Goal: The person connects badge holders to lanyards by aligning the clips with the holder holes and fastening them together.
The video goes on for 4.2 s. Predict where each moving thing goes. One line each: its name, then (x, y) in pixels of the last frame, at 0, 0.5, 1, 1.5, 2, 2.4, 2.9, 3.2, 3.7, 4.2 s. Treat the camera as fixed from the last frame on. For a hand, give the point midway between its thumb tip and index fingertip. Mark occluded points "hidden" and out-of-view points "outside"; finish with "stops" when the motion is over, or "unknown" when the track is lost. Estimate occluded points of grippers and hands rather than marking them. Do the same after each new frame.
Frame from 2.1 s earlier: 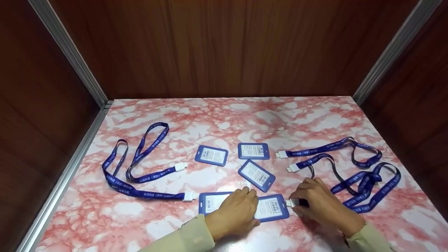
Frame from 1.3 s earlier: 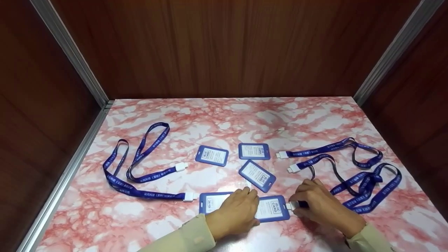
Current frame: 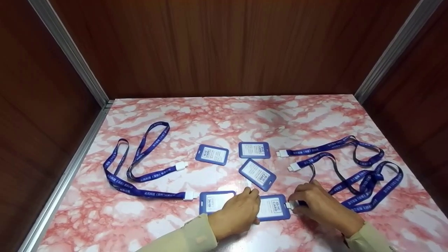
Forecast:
left hand: (261, 209) (261, 210) (261, 210) (261, 209) (260, 204) (257, 199) (253, 191) (252, 190) (249, 189) (249, 188)
right hand: (293, 205) (292, 206) (291, 206) (291, 206) (291, 205) (291, 202) (293, 196) (294, 193) (298, 180) (297, 172)

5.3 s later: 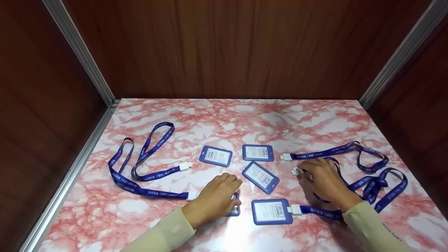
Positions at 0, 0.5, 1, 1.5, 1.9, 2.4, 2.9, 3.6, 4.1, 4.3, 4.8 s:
left hand: (245, 191) (243, 191) (243, 190) (246, 188) (249, 187) (253, 184) (257, 180) (262, 175) stops
right hand: (301, 170) (300, 168) (298, 169) (299, 171) (298, 172) (297, 174) (296, 176) (294, 178) stops

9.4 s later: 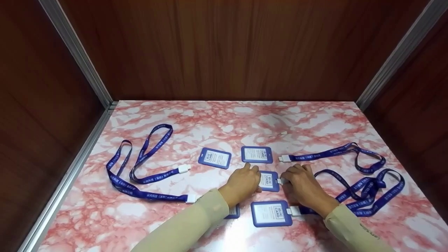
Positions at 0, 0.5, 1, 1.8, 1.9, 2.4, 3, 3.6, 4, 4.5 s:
left hand: (262, 180) (262, 180) (262, 181) (261, 181) (261, 181) (261, 180) (255, 176) (249, 172) (245, 176) (244, 177)
right hand: (288, 179) (287, 181) (286, 181) (285, 180) (285, 180) (284, 180) (283, 178) (286, 175) (288, 172) (290, 166)

